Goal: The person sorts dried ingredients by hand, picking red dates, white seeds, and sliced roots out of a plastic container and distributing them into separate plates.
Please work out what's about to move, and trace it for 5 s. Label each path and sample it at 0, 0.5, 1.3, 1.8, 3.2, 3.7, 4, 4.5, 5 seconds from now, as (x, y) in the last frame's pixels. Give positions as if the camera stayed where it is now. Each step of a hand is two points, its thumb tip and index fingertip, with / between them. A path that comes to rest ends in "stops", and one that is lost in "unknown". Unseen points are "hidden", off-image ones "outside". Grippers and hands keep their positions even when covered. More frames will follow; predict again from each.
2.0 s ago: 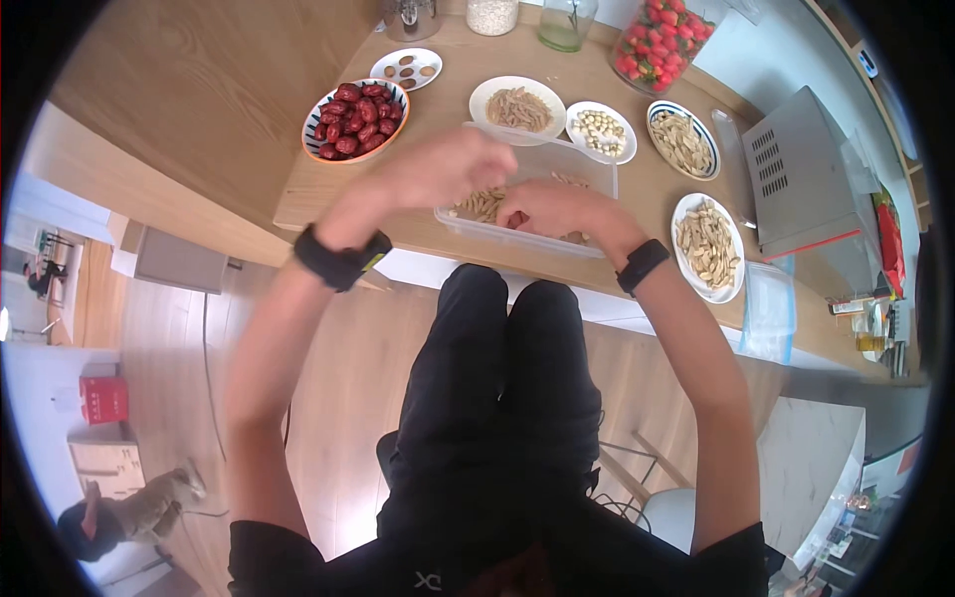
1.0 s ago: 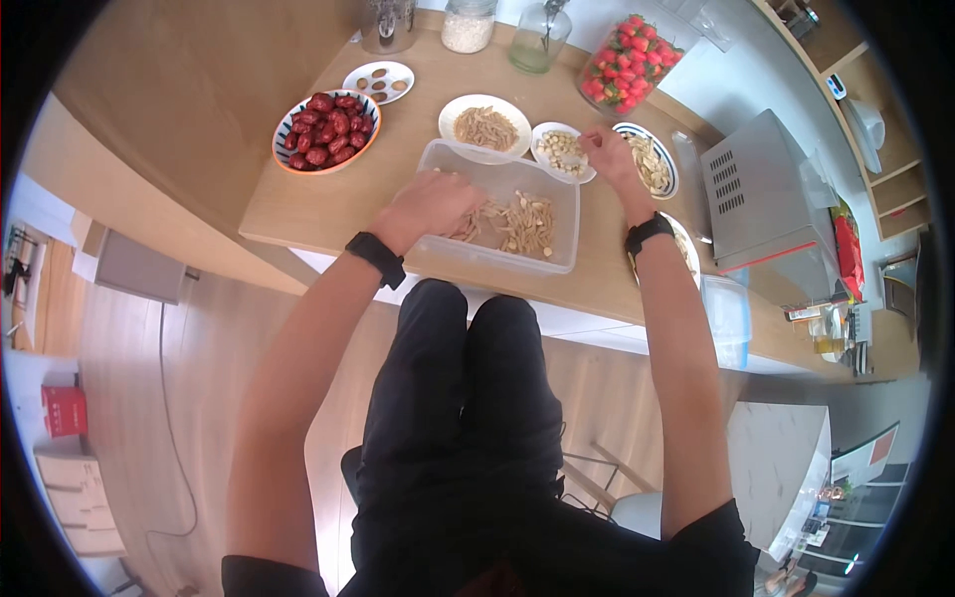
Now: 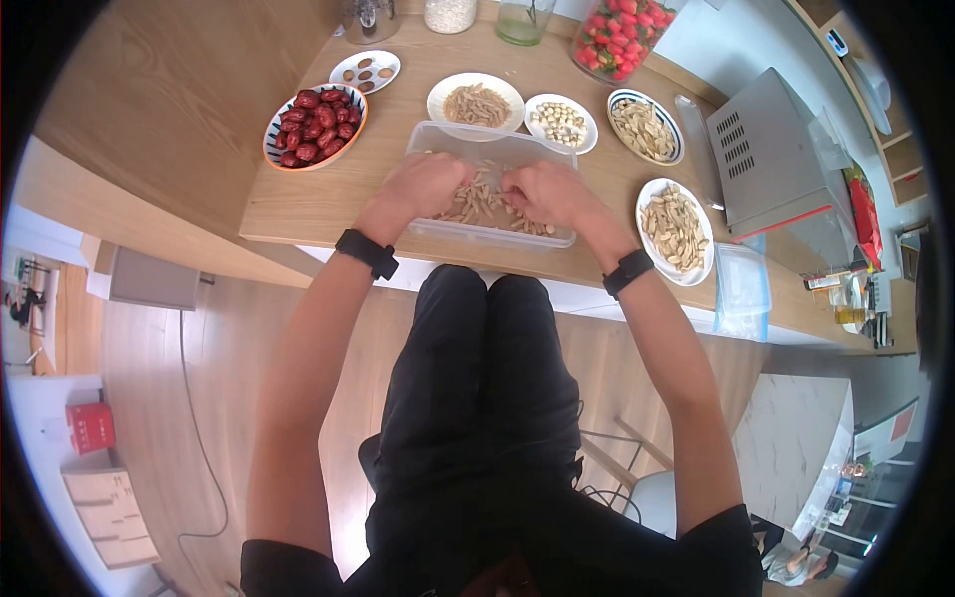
thin tan dried root piece: (503, 196) (501, 187) (514, 116) hidden hidden hidden hidden hidden hidden
left hand: (451, 189)/(456, 182) (461, 183)/(472, 172) (462, 168)/(473, 156) (466, 161)/(478, 150) (462, 142)/(479, 137) (444, 165)/(458, 157) (452, 167)/(466, 161) (446, 174)/(457, 169) (467, 159)/(468, 157)
right hand: (516, 196)/(518, 194) (510, 194)/(510, 190) (508, 116)/(507, 112) (510, 180)/(496, 166) (515, 200)/(510, 192) (514, 202)/(509, 193) (516, 203)/(507, 192) (519, 191)/(504, 182) (519, 195)/(504, 184)

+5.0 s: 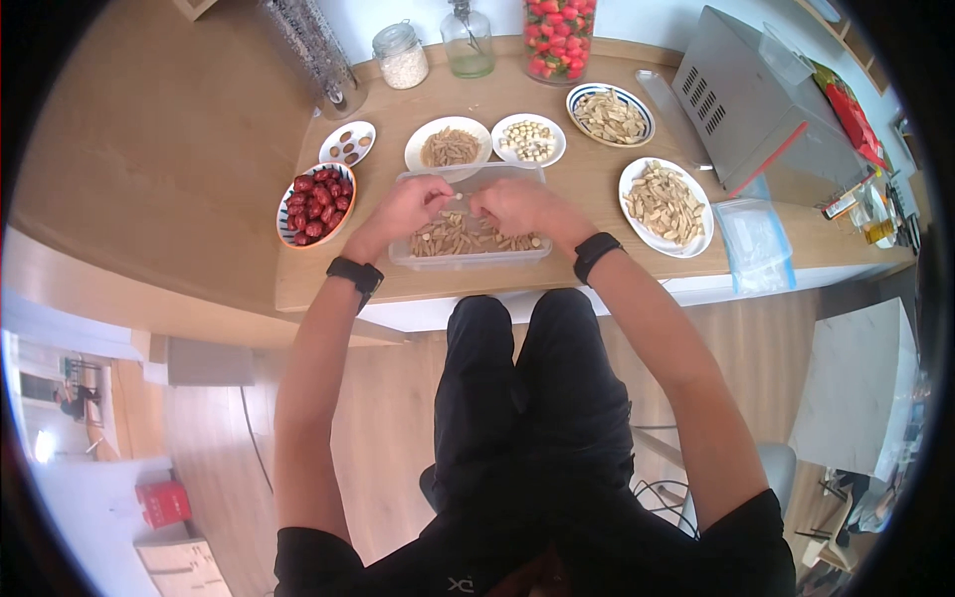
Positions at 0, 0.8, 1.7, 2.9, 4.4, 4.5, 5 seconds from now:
left hand: (445, 201)/(445, 199) (450, 155)/(450, 149) (451, 206)/(461, 198) (454, 224)/(449, 217) (458, 236)/(470, 214) (456, 234)/(470, 213) (444, 218)/(463, 206)
right hand: (501, 220)/(485, 213) (500, 225)/(487, 215) (501, 224)/(492, 218) (501, 222)/(491, 218) (519, 124)/(513, 116) (499, 156)/(488, 144) (510, 213)/(503, 210)

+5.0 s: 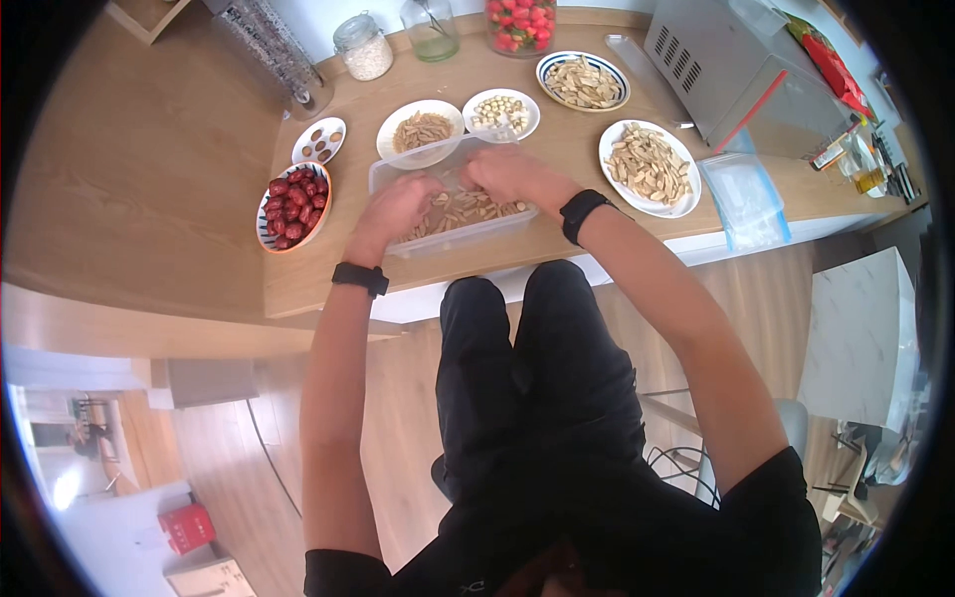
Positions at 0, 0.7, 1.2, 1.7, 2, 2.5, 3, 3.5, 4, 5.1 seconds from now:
left hand: (422, 202)/(440, 188) (431, 214)/(429, 204) (427, 205)/(423, 199) (425, 186)/(422, 182) (403, 142)/(399, 141) (422, 156)/(417, 151) (420, 217)/(417, 215) (426, 214)/(424, 210) (435, 223)/(437, 201) (431, 223)/(427, 205)
right hand: (489, 190)/(482, 188) (476, 193)/(464, 192) (481, 196)/(479, 195) (477, 191)/(475, 188) (481, 191)/(480, 188) (483, 194)/(476, 190) (477, 194)/(466, 190) (478, 204)/(467, 203) (473, 186)/(462, 184) (455, 198)/(454, 194)

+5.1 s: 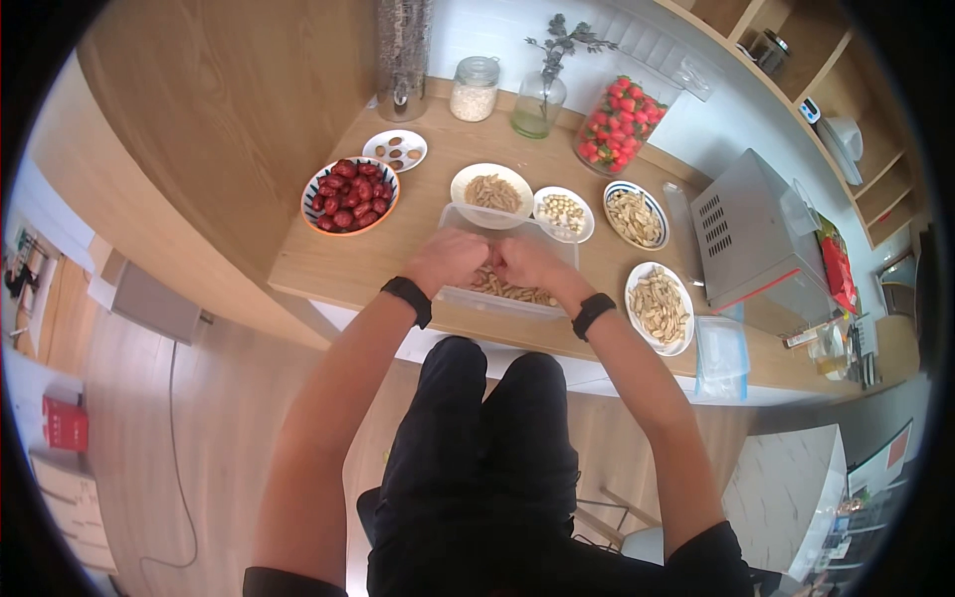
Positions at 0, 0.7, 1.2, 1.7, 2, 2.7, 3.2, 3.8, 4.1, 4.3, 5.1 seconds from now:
thin tan dried root piece: hidden hidden hidden hidden hidden hidden hidden hidden (518, 267) (522, 214) hidden
left hand: (474, 280)/(477, 262) (473, 278)/(471, 263) (470, 278)/(471, 263) (472, 273)/(473, 263) (473, 277)/(472, 264) (475, 276)/(472, 271) (507, 185)/(509, 182) (473, 281)/(474, 273) (480, 269)/(478, 265) (498, 218)/(504, 217) (468, 271)/(472, 270)
right hand: (503, 268)/(502, 264) (508, 247)/(506, 242) (505, 262)/(503, 259) (518, 235)/(515, 232) (527, 277)/(527, 272) (530, 264)/(526, 256) (540, 178)/(530, 171) (532, 276)/(530, 267) (538, 272)/(532, 264) (533, 220)/(530, 213) (533, 278)/(528, 274)

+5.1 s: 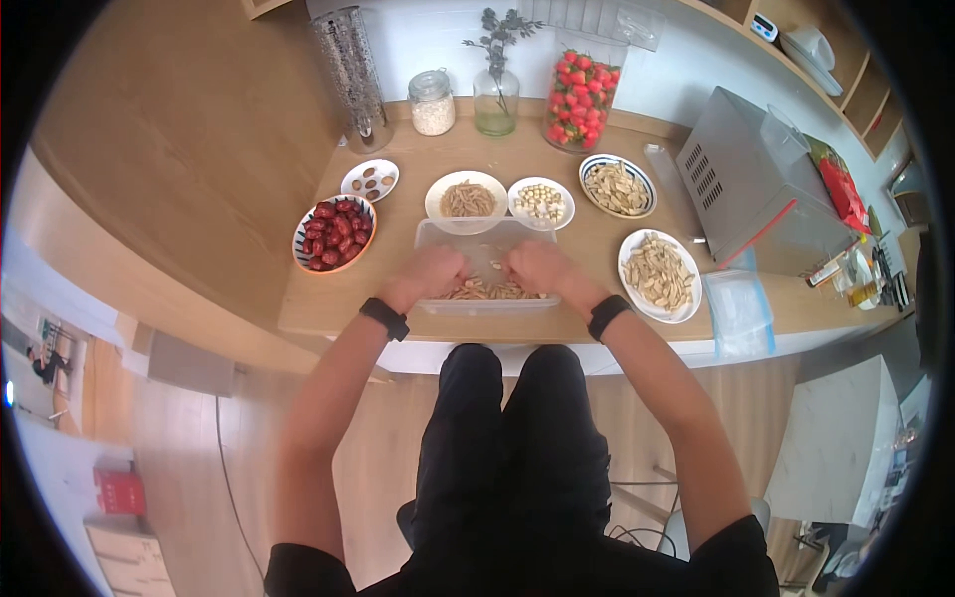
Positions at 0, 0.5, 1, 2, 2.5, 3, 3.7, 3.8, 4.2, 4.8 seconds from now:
pinch of tan dried root pieces: hidden (496, 264) (497, 265) (501, 268) (503, 269) (502, 265) (503, 278) (502, 278) (501, 275) (485, 181)
left hand: (452, 280)/(456, 278) (461, 271)/(473, 261) (457, 275)/(455, 269) (469, 292)/(463, 281) (472, 281)/(470, 275) (468, 274)/(474, 263) (467, 283)/(472, 279) (465, 282)/(469, 280) (462, 280)/(464, 277) (448, 181)/(449, 174)
right hand: (517, 273)/(512, 270) (508, 263)/(499, 252) (506, 265)/(500, 257) (516, 290)/(516, 281) (513, 278)/(517, 277) (514, 278)/(510, 272) (513, 278)/(514, 276) (512, 277)/(514, 276) (512, 276)/(514, 274) (487, 186)/(488, 181)

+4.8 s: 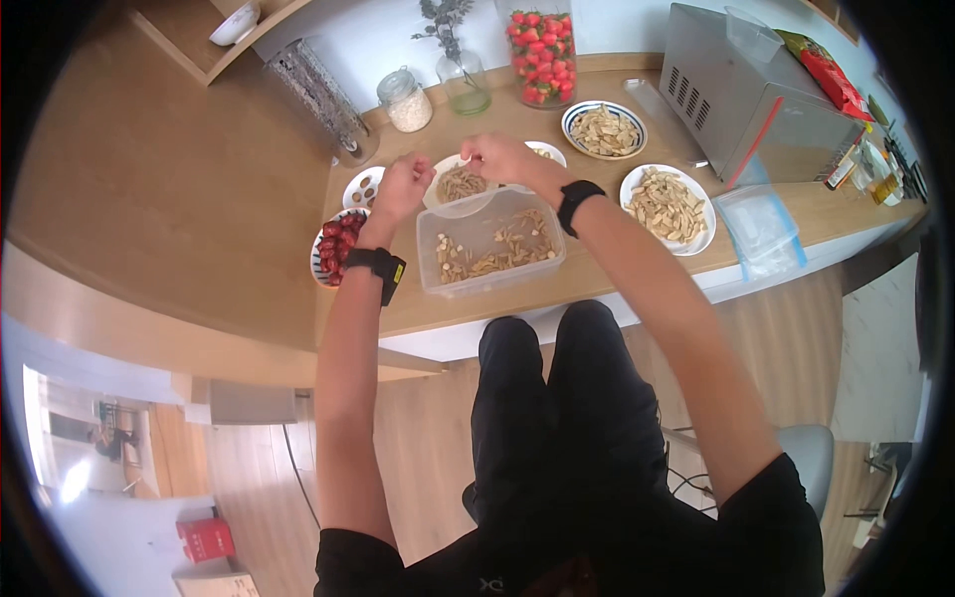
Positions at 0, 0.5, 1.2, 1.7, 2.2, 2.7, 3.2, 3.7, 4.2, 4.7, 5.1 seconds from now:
left hand: (430, 171)/(430, 164) (471, 271)/(468, 264) (485, 268)/(479, 258) (477, 264)/(479, 252) (478, 239)/(480, 235) (437, 174)/(436, 170) (488, 275)/(485, 263) (478, 254)/(481, 250) (475, 248)/(480, 246) (473, 260)/(475, 250) (480, 267)/(475, 255)
right hand: (466, 166)/(467, 161) (526, 261)/(514, 248) (517, 247)/(507, 241) (514, 246)/(510, 242) (511, 243)/(508, 239) (472, 171)/(469, 173) (503, 268)/(500, 258) (505, 247)/(494, 242) (505, 233)/(487, 230) (508, 236)/(495, 230) (511, 250)/(502, 248)

